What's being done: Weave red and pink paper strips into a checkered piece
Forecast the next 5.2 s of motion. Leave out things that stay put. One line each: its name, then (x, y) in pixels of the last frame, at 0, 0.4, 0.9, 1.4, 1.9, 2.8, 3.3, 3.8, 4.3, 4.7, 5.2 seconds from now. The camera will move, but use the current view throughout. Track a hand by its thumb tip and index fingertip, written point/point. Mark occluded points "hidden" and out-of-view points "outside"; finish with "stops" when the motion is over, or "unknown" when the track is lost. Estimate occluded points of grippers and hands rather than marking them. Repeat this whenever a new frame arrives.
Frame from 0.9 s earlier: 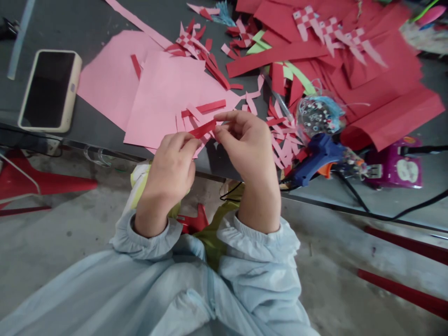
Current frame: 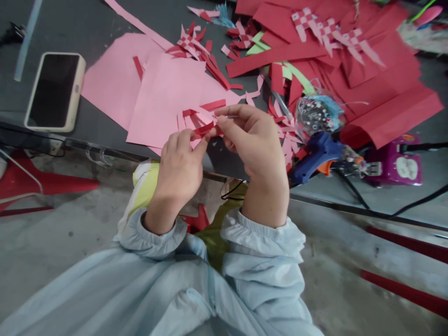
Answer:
folded red paper strip: (205, 130) (207, 128) (207, 128) (206, 127) (199, 127) (196, 130) (202, 132) (202, 131) (197, 134) stops
left hand: (195, 155)/(207, 138) (196, 155)/(209, 136) (193, 155)/(206, 134) (191, 153)/(204, 142) (172, 149)/(189, 142) (173, 148)/(188, 142) (174, 149)/(190, 143) (173, 151)/(190, 142) (157, 151)/(175, 152) (168, 149)/(181, 147) (170, 151)/(185, 149)
right hand: (220, 117)/(214, 115) (225, 129)/(219, 128) (226, 142)/(227, 143) (210, 150)/(211, 148) (221, 135)/(213, 140) (209, 145)/(199, 155) (227, 128)/(231, 128) (231, 131)/(225, 129) (221, 133)/(217, 122) (217, 133)/(221, 117) (186, 158)/(195, 156)

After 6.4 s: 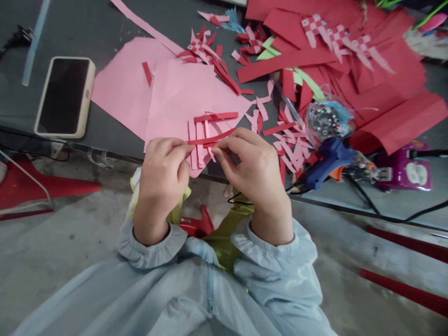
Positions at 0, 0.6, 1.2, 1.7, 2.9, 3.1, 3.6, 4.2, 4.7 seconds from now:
folded red paper strip: (211, 140) (210, 139) (212, 130) (214, 129) (211, 135) (211, 135) (207, 134) (207, 133) (198, 116)
left hand: (182, 157)/(196, 151) (181, 156)/(195, 151) (175, 157)/(192, 149) (176, 156)/(195, 144) (172, 156)/(190, 148) (175, 156)/(192, 147) (179, 156)/(198, 145) (188, 158)/(205, 133) (185, 155)/(204, 124)
right hand: (215, 150)/(213, 156) (204, 159)/(208, 161) (221, 142)/(218, 147) (222, 141)/(220, 145) (212, 145)/(209, 152) (212, 144)/(210, 151) (219, 141)/(215, 143) (224, 141)/(217, 145) (238, 132)/(226, 135)

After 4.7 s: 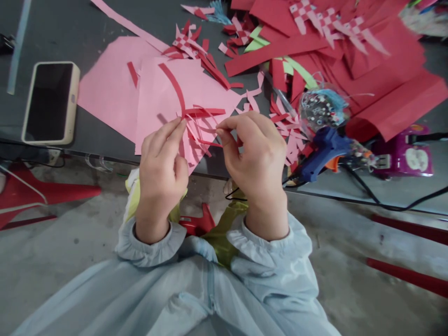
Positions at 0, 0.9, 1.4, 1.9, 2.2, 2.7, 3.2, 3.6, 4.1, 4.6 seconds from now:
red and pink woven paper piece: (195, 129) (186, 132) stops
folded red paper strip: (184, 115) (161, 116) (158, 115) (169, 113) (177, 116) (191, 143) (187, 147) (189, 147) (192, 149) (196, 148)
left hand: (174, 155)/(190, 123) (159, 156)/(171, 125) (156, 154)/(168, 132) (159, 155)/(175, 138) (162, 156)/(180, 143) (164, 160)/(183, 157) (175, 160)/(189, 152) (165, 159)/(183, 157) (174, 162)/(191, 153) (169, 160)/(191, 154)
right hand: (226, 129)/(214, 133) (210, 139)/(201, 144) (208, 140)/(200, 144) (205, 140)/(199, 143) (205, 138)/(198, 142) (211, 133)/(204, 134) (200, 146)/(193, 151) (195, 155)/(191, 159) (197, 157)/(196, 152) (210, 141)/(203, 134)

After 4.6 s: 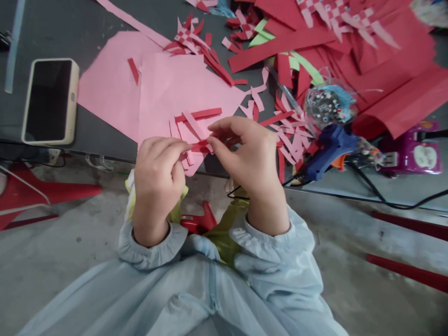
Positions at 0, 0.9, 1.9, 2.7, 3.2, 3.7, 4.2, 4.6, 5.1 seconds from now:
red and pink woven paper piece: (187, 130) (187, 130) (187, 130) (187, 130) (189, 132) (189, 137) (194, 132) stops
folded red paper strip: (199, 147) (203, 141) (200, 143) (197, 142) (197, 141) (197, 140) (198, 140) (203, 139) (207, 141)
left hand: (172, 159)/(195, 153) (183, 164)/(200, 160) (202, 176)/(213, 162) (188, 176)/(209, 168) (170, 123)/(182, 110) (172, 112)/(178, 90) (188, 123)/(190, 105) (185, 123)/(194, 106) (189, 117)/(197, 104)
right hand: (213, 140)/(207, 133) (219, 131)/(214, 128) (216, 138)/(209, 136) (214, 132)/(214, 137) (215, 131)/(214, 138) (215, 128)/(209, 134) (214, 127)/(212, 133) (215, 99)/(213, 97) (202, 102)/(201, 108)

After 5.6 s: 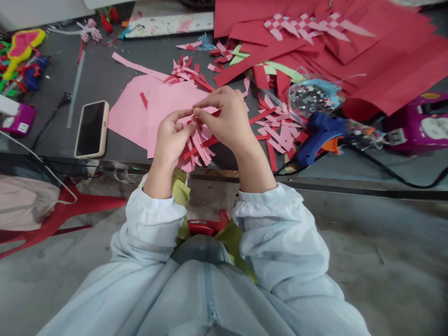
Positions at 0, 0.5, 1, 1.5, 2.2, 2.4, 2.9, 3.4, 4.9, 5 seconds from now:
red and pink woven paper piece: (196, 136) (191, 134) (190, 135) (189, 134) (190, 135) (190, 135) (189, 135) (189, 135) (198, 116) (198, 116)
folded red paper strip: (204, 145) (201, 140) (196, 138) (197, 135) (201, 134) (200, 132) (200, 131) (200, 131) (209, 112) (211, 111)
left hand: (195, 123)/(194, 112) (189, 117)/(186, 106) (190, 119)/(188, 107) (189, 117)/(187, 106) (189, 121)/(187, 109) (187, 119)/(185, 109) (186, 117)/(185, 109) (187, 120)/(187, 111) (205, 118)/(212, 124) (206, 118)/(213, 124)
right hand: (196, 108)/(196, 109) (204, 125)/(208, 120) (201, 134)/(204, 140) (202, 133)/(203, 136) (209, 135)/(205, 127) (205, 134)/(206, 127) (204, 133)/(209, 125) (201, 135)/(200, 124) (213, 103)/(217, 104) (216, 102)/(218, 102)

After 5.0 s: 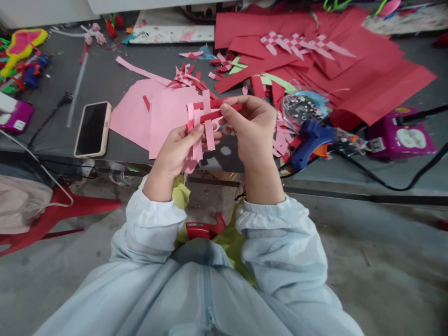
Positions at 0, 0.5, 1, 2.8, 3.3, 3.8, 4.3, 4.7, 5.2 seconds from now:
red and pink woven paper piece: (202, 119) (199, 124) (201, 124) (206, 120) (208, 120) (207, 122) (202, 125) (193, 126) (192, 125)
folded red paper strip: (214, 115) (208, 122) (212, 119) (222, 114) (224, 114) (225, 115) (218, 112) (206, 101) (203, 99)
right hand: (219, 106)/(220, 107) (214, 112)/(216, 105) (217, 110)/(218, 110) (219, 107)/(225, 128) (215, 109)/(224, 128) (216, 111)/(224, 130) (210, 114)/(215, 125) (197, 128)/(202, 137) (198, 136)/(205, 147)

